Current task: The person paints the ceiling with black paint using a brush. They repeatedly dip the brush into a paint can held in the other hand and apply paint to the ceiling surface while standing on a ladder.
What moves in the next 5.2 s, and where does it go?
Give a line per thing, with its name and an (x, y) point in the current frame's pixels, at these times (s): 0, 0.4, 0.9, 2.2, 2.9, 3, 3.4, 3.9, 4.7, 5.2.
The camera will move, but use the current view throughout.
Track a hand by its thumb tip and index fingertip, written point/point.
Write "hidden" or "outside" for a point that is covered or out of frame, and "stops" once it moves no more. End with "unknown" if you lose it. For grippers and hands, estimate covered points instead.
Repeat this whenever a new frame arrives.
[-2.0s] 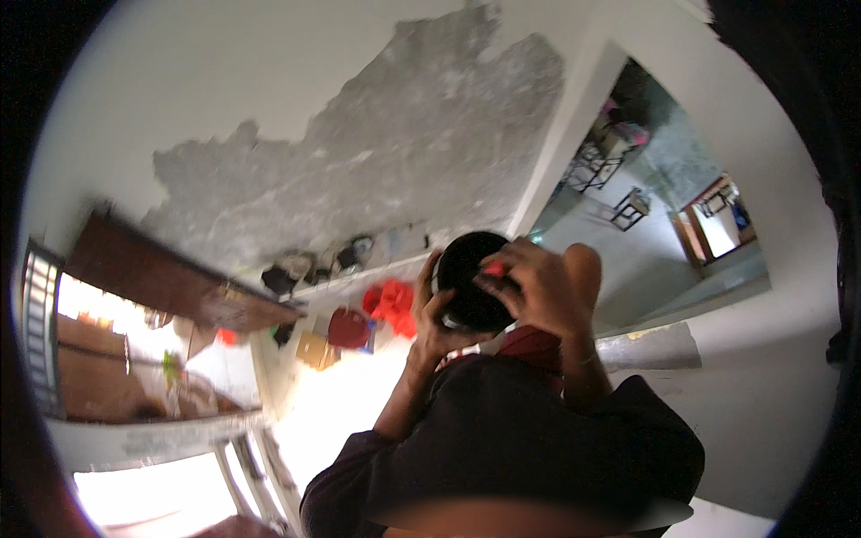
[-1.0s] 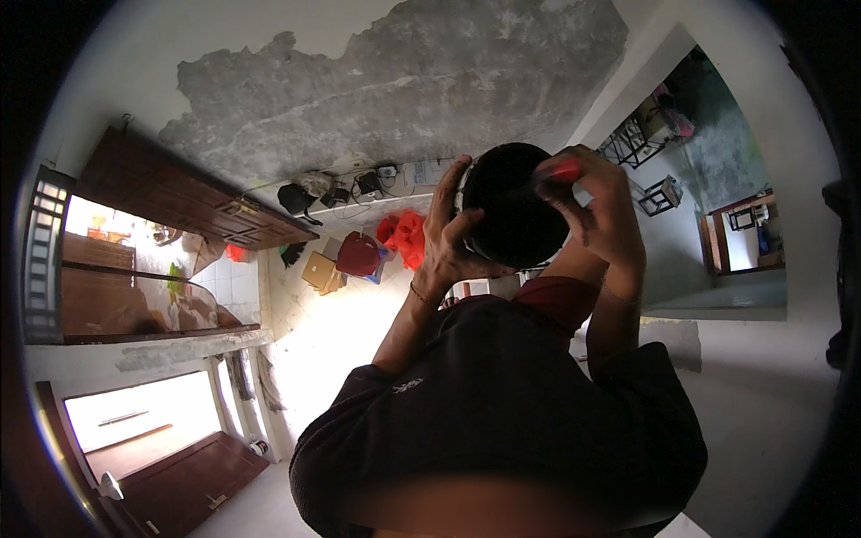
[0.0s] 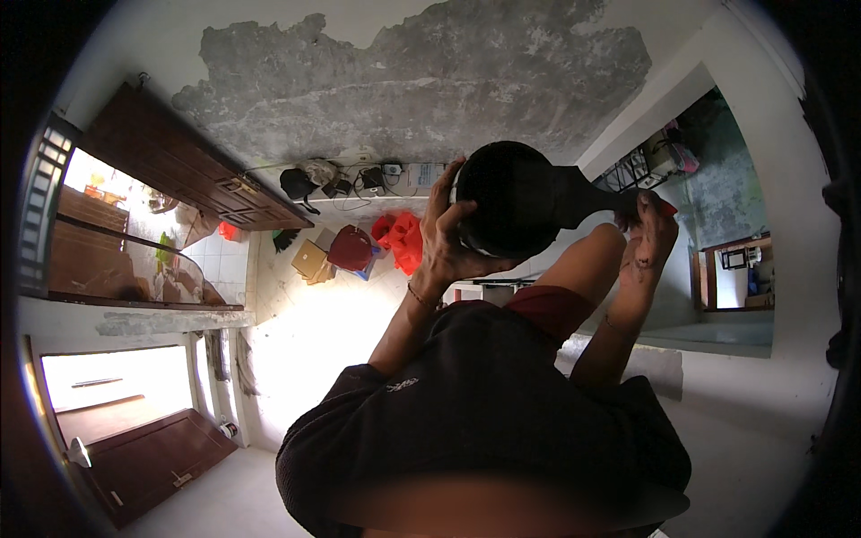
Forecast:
can of black paint: (506, 200) (502, 191) (491, 189) (477, 156) (411, 156) (402, 166) (394, 177) (390, 187) (345, 233) (352, 221)
paintbrush with red-tipped handle: (593, 199) (592, 198) (573, 196) (536, 134) hidden hidden hidden hidden hidden hidden
left hand: (522, 254)/(475, 197) (519, 241)/(472, 187) (498, 233)/(455, 185) (493, 209)/(438, 148) (446, 196)/(364, 158) (439, 204)/(356, 167) (432, 214)/(346, 180) (426, 225)/(342, 188) (391, 256)/(301, 248) (398, 249)/(311, 234)
right hand: (648, 193)/(636, 196) (639, 195)/(632, 195) (607, 196)/(609, 200) (575, 134)/(564, 119) outside unknown

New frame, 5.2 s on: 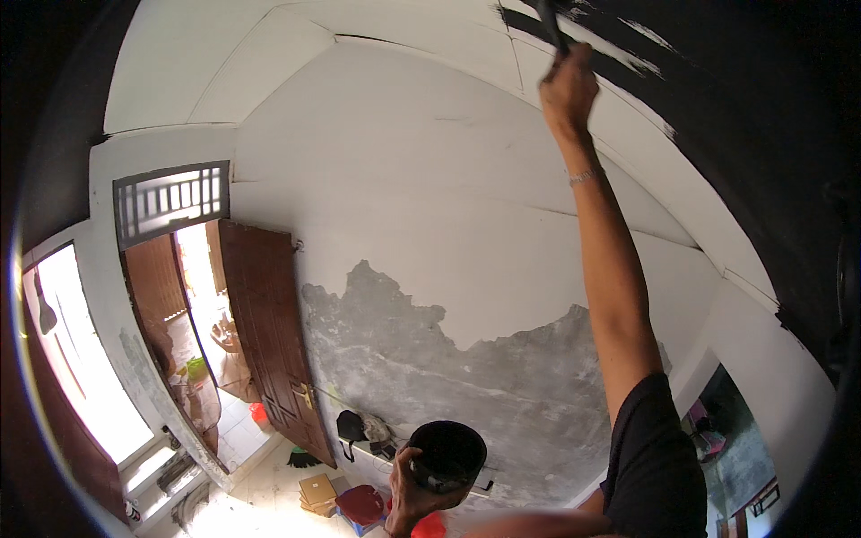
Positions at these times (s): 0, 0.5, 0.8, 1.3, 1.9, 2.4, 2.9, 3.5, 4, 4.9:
can of black paint: (445, 456) (446, 456) (451, 456) (439, 457) (455, 454) (463, 456) (457, 461) (467, 459) (464, 462) (460, 462)
paintbrush with red-tipped handle: (554, 30) (540, 25) (655, 106) (479, 14) outside (569, 26) (671, 114) (654, 87) (668, 121) (663, 127)
left hand: (464, 484)/(418, 451) (464, 486)/(418, 450) (465, 486)/(421, 449) (459, 486)/(410, 453) (470, 486)/(425, 449) (478, 486)/(433, 449) (473, 490)/(428, 453) (480, 490)/(439, 450) (475, 490)/(435, 451) (475, 493)/(431, 455)
right hand: (554, 56)/(565, 52) (546, 64)/(556, 58) (630, 138)/(642, 141) (457, 49)/(478, 43) (506, 33)/(514, 28) (566, 54)/(579, 51) (617, 100)/(667, 117) (648, 117)/(660, 113) (632, 117)/(646, 111) (632, 125)/(656, 117)

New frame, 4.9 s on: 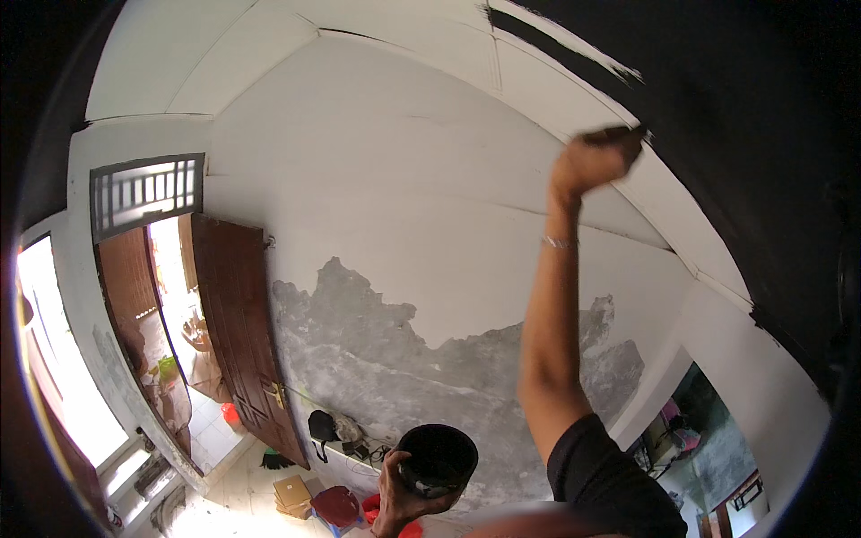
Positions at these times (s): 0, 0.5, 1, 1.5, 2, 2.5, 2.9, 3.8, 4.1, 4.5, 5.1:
can of black paint: (436, 460) (424, 456) (435, 457) (440, 458) (472, 464) (508, 465) (517, 479) (518, 471) stops
paintbrush with red-tipped handle: (642, 129) (508, 21) (690, 168) (610, 78) (641, 355) (549, 470) (538, 470) (565, 460) (576, 461) (581, 461) (574, 464)
left hand: (452, 491)/(405, 453) (445, 487)/(395, 452) (453, 489)/(403, 452) (457, 490)/(410, 452) (482, 497)/(445, 458) (513, 498)/(489, 459) (517, 515)/(499, 475) (523, 506)/(502, 462) stops
right hand: (610, 126)/(634, 119) (503, 47)/(510, 47) (658, 155)/(672, 153) (597, 97)/(599, 92) (647, 393)/(642, 394) (567, 482)/(574, 476) (538, 470)/(542, 467) (572, 458)/(575, 453) (601, 451)/(600, 453) (611, 452)/(612, 453) (592, 458)/(596, 455)

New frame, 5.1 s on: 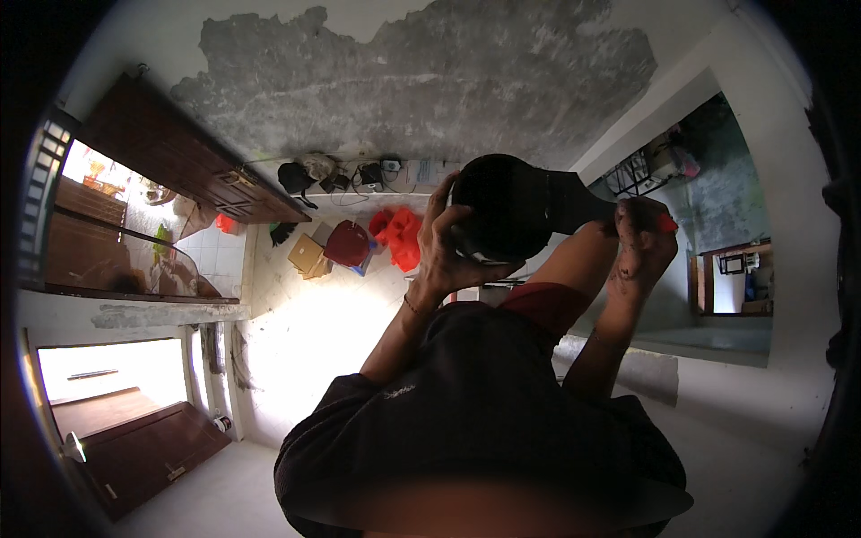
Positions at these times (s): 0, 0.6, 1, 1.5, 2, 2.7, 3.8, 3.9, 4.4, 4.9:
can of black paint: (499, 208) (497, 216) (451, 178) (400, 196) (377, 199) (378, 214) (377, 212) (377, 215) (381, 217) (368, 224)
paintbrush with red-tipped handle: (592, 207) (573, 235) (565, 137) hidden hidden hidden hidden hidden hidden hidden
left hand: (517, 259)/(471, 204) (500, 256)/(468, 210) (478, 221)/(412, 178) (436, 230)/(358, 202) (420, 225)/(335, 213) (422, 241)/(336, 224) (420, 242)/(332, 227) (421, 242)/(332, 228) (426, 246)/(336, 229) (414, 251)/(324, 242)
right hand: (621, 206)/(625, 198) (611, 258)/(608, 237) (599, 173)/(608, 153) unknown

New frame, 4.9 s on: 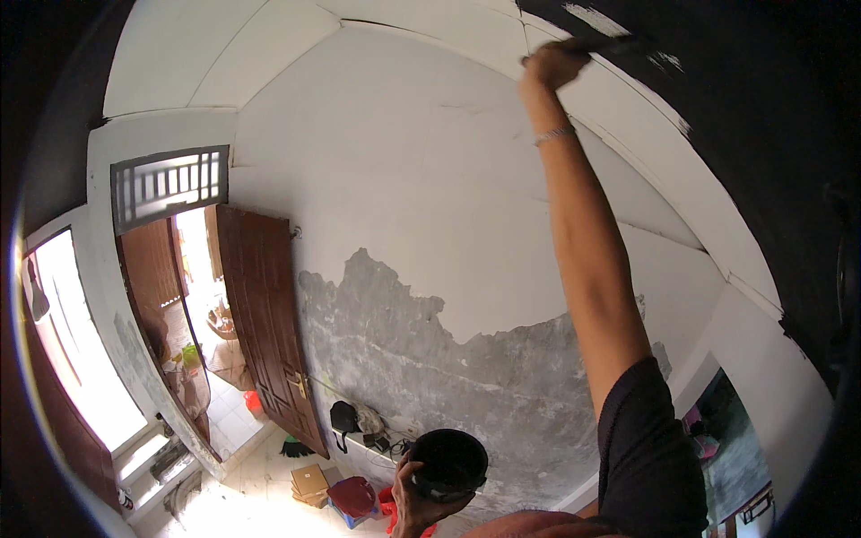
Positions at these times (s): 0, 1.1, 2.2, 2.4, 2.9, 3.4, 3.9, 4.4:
paintbrush with red-tipped handle: (592, 47) (593, 45) (561, 35) (497, 21) (619, 101) (682, 125) (585, 46) (702, 146)
left hand: (468, 493)/(417, 461) (458, 494)/(404, 460) (468, 495)/(412, 462) (463, 493)/(407, 462) (474, 496)/(424, 459) (479, 498)/(433, 460) (465, 498)/(412, 461) (478, 495)/(432, 453)
right hand: (569, 38)/(568, 47) (565, 40)/(566, 47) (528, 28)/(523, 39) (483, 26)/(493, 44) (612, 104)/(620, 116) (674, 132)/(676, 142) (543, 51)/(567, 59) (689, 156)/(692, 158)

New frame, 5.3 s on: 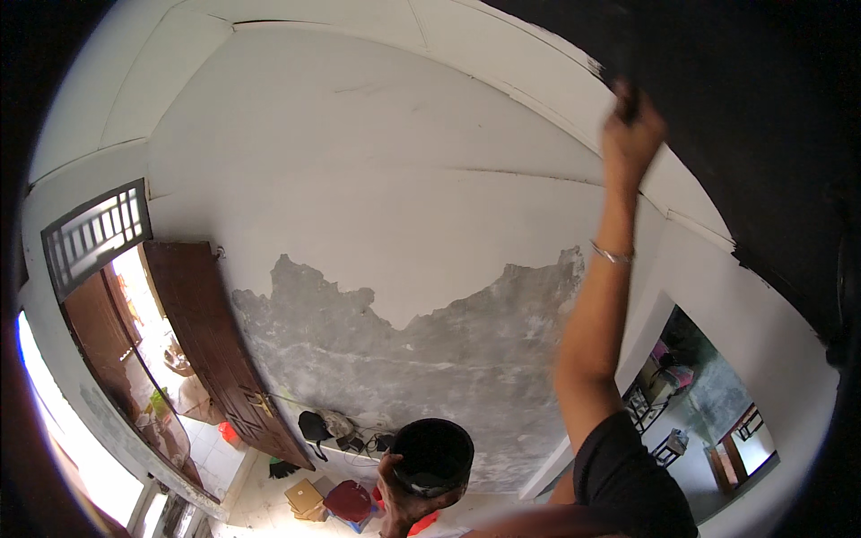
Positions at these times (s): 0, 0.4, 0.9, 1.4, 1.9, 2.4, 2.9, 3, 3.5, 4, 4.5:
can of black paint: (430, 457) (439, 455) (409, 458) (419, 443) (472, 456) (498, 463) (522, 469) (526, 470) (533, 474) (525, 476) (543, 448)
paintbrush with red-tipped handle: (628, 75) (681, 147) outside (691, 221) (513, 452) (510, 458) (527, 450) (532, 450) (540, 454) (532, 464) (557, 437)
left hand: (456, 489)/(399, 455) (461, 489)/(402, 453) (439, 486)/(375, 460) (443, 475)/(386, 442) (486, 489)/(444, 447) (508, 499)/(479, 456) (527, 506)/(504, 459) (531, 506)/(509, 459) (532, 508)/(516, 461) (526, 513)/(511, 463) (539, 493)/(524, 435)
right hand: (617, 83)/(612, 85) (639, 139)/(650, 142) (403, 10)/(410, 19) (669, 231)/(673, 227) (540, 464)/(530, 449) (515, 465)/(512, 449) (552, 462)/(560, 444) (558, 458)/(570, 437) (553, 448)/(572, 419) (533, 469)/(537, 447) (563, 440)/(564, 426)

